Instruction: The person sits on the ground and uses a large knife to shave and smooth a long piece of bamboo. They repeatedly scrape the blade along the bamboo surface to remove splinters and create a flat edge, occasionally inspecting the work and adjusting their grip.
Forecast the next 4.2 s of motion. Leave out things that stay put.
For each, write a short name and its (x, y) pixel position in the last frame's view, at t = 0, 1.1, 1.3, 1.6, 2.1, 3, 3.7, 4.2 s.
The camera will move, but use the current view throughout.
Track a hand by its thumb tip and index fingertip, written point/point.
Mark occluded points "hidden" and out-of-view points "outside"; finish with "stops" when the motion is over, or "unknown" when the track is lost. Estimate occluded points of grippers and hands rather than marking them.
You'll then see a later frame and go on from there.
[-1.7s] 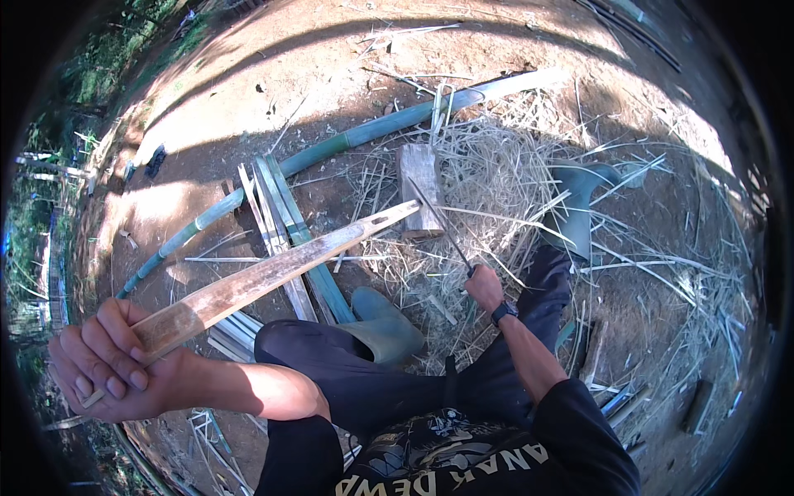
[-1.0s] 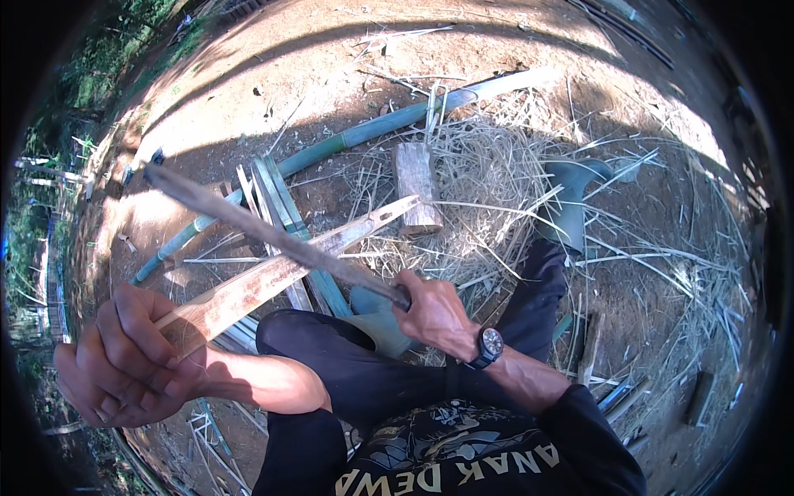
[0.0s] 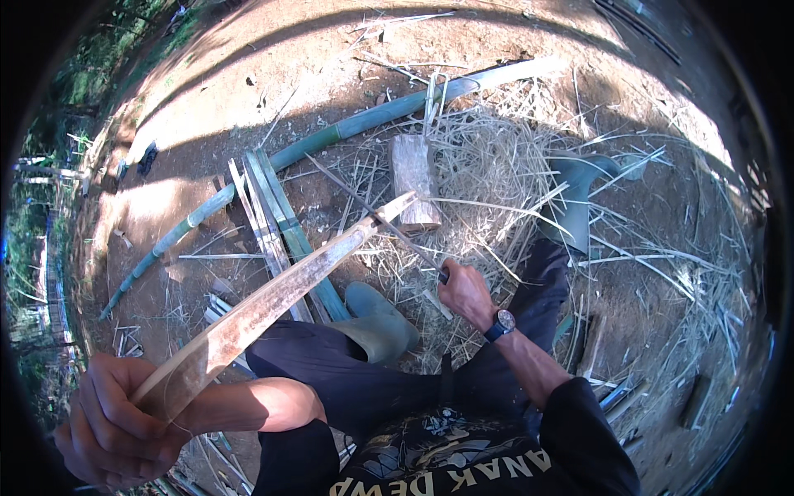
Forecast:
flat split bamboo strip: (285, 289) (270, 270) (236, 289) (230, 291) (242, 287) (272, 268) (292, 270) (286, 322)
machete with wooden handle: (382, 219) (432, 211) (346, 220) (361, 218) (338, 233) (386, 218) (426, 222) (403, 234)
left hand: (98, 468)/(107, 463) (65, 408)/(90, 415) (62, 372)/(89, 372) (63, 367)/(89, 390) (78, 346)/(105, 354) (74, 401)/(91, 414) (65, 378)/(91, 391) (88, 439)/(112, 435)
right hand: (444, 282)/(447, 274) (466, 265)/(468, 261) (419, 291)/(419, 281) (426, 287)/(429, 279) (419, 289)/(423, 278) (450, 273)/(451, 268) (449, 273)/(452, 277) (444, 291)/(451, 284)

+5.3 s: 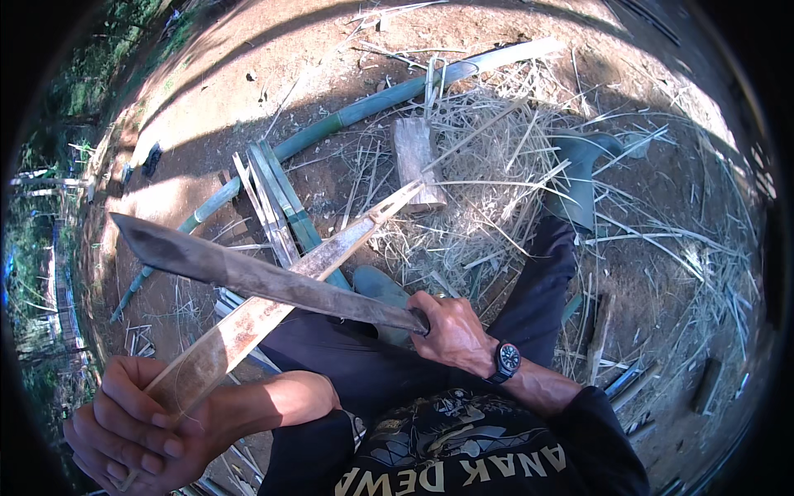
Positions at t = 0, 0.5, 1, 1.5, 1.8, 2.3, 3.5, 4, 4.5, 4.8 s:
flat split bamboo strip: (298, 280) (300, 283) (298, 275) (308, 266) (309, 263) (300, 259) (312, 256) (295, 258) (252, 295) outside
machete with wooden handle: (285, 285) (396, 213) (422, 210) (440, 206) (393, 216) (445, 203) (442, 200) (398, 208) (414, 168) (454, 170)
left hand: (96, 466)/(130, 472) (94, 458)/(127, 462) (102, 461)/(124, 443) (87, 461)/(114, 458) (77, 449)/(113, 451) (74, 421)/(107, 438) (84, 431)/(112, 445) (73, 407)/(105, 429) (69, 413)/(103, 426) unknown
right hand: (419, 321)/(418, 306) (460, 281)/(463, 272) (474, 262)/(476, 257) (484, 251)/(486, 245) (467, 258)/(468, 251) (473, 257)/(477, 259) (477, 251)/(480, 247) (461, 256)/(462, 249) (449, 246)/(454, 240) (415, 226)/(420, 200)

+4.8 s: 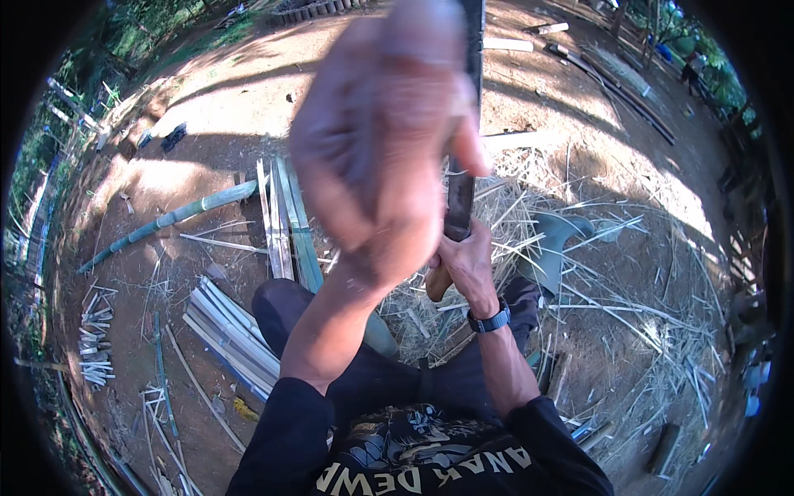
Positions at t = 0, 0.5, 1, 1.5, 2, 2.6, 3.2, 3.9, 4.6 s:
flat split bamboo strip: (471, 87) (526, 173) (440, 227) (239, 242) (310, 209) (341, 230) (340, 244) (358, 234) (352, 210)
machete with wooden handle: (460, 198) (561, 180) (603, 225) (505, 273) (474, 245) (372, 234) (311, 254) (404, 249) (329, 232)
left hand: (377, 56)/(445, 87) (360, 238)/(370, 248) (252, 240)/(281, 221) (57, 328)/(88, 239) (133, 215)/(200, 162) (132, 213)/(192, 211) (147, 265)/(188, 288) (136, 259)/(191, 263) (181, 150)/(195, 180)
right hand: (427, 230)/(432, 216) (521, 176)/(518, 174) (571, 224)/(563, 223) (486, 300)/(483, 302) (470, 319)/(473, 322) (421, 319)/(428, 309) (409, 320)/(416, 312) (442, 311)/(447, 306) (414, 306)/(415, 301)

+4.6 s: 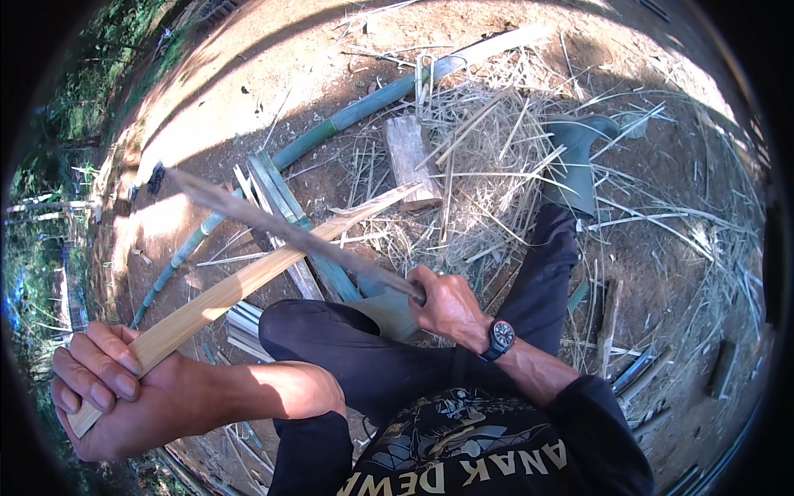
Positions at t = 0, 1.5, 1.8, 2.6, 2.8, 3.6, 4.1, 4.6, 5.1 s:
flat split bamboo strip: (263, 270) (276, 230) (259, 241) (268, 320) (280, 307) (295, 265) (264, 283) (274, 286) (291, 269)
machete with wooden handle: (304, 239) (440, 198) (439, 197) (345, 238) (328, 255) (446, 195) (460, 178) (370, 203) (353, 214)
left hand: (70, 368)/(91, 389) (32, 332)/(53, 349) (51, 339)/(66, 355) (128, 468)/(156, 464) (133, 479)/(165, 476) (102, 438)/(121, 436) (94, 443)/(119, 441) (121, 459)/(151, 455) (114, 447)/(142, 451)
right hand: (425, 290)/(426, 282) (476, 250)/(479, 248) (476, 248)/(479, 246) (438, 291)/(439, 278) (436, 301)/(436, 287) (484, 244)/(488, 248) (490, 250)/(493, 248) (447, 274)/(449, 263) (436, 273)/(437, 263)

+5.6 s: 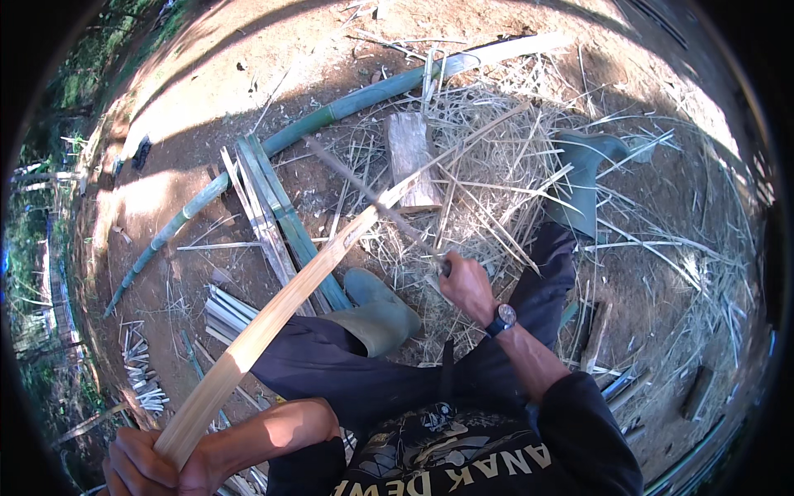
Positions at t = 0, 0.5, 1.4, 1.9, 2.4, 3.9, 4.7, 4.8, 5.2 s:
flat split bamboo strip: (289, 298) (289, 288) (265, 300) (252, 317) (271, 298) (218, 290) (252, 270) (254, 269) (240, 244)
machete with wooden handle: (378, 205) (439, 193) (272, 295) (372, 220) (379, 211) (329, 229) (367, 213) (367, 214) (436, 195)
left hand: outside outside (100, 474)/(125, 484) (101, 479)/(131, 490) (101, 471)/(126, 484) unknown
right hand: (445, 274)/(448, 265) (481, 246)/(485, 245) (408, 309)/(407, 295) (441, 285)/(442, 272) (448, 271)/(450, 263) (426, 296)/(426, 286) (452, 265)/(453, 257) (453, 264)/(454, 256) (477, 248)/(478, 246)

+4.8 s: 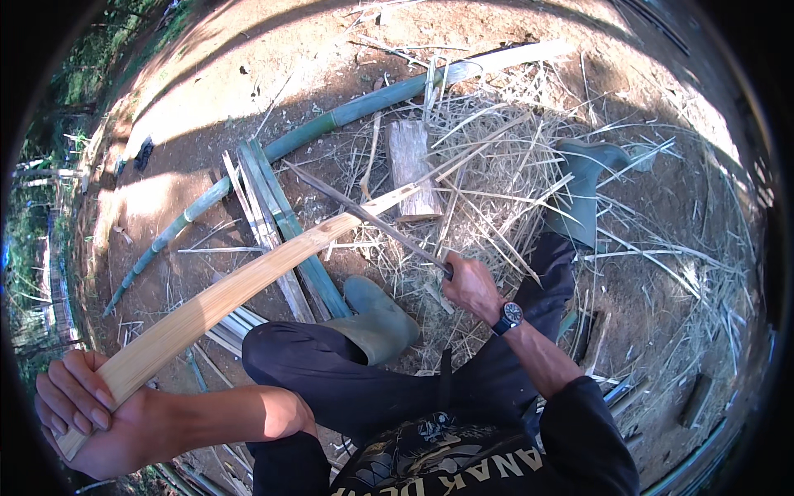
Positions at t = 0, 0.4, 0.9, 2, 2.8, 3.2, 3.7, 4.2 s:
flat split bamboo strip: (257, 275) (243, 250) (249, 276) (259, 268) (268, 261) (261, 265) (238, 267) (144, 339)
machete with wooden handle: (371, 219) (441, 202) (398, 211) (410, 205) (429, 204) (442, 203) (444, 205) (404, 234)
right hand: (456, 272)/(458, 265) (481, 256)/(481, 254) (448, 278)/(449, 270) (463, 262)/(466, 256) (470, 258)/(472, 255) (480, 256)/(482, 253) (480, 259)/(482, 259) (434, 298)/(437, 287)

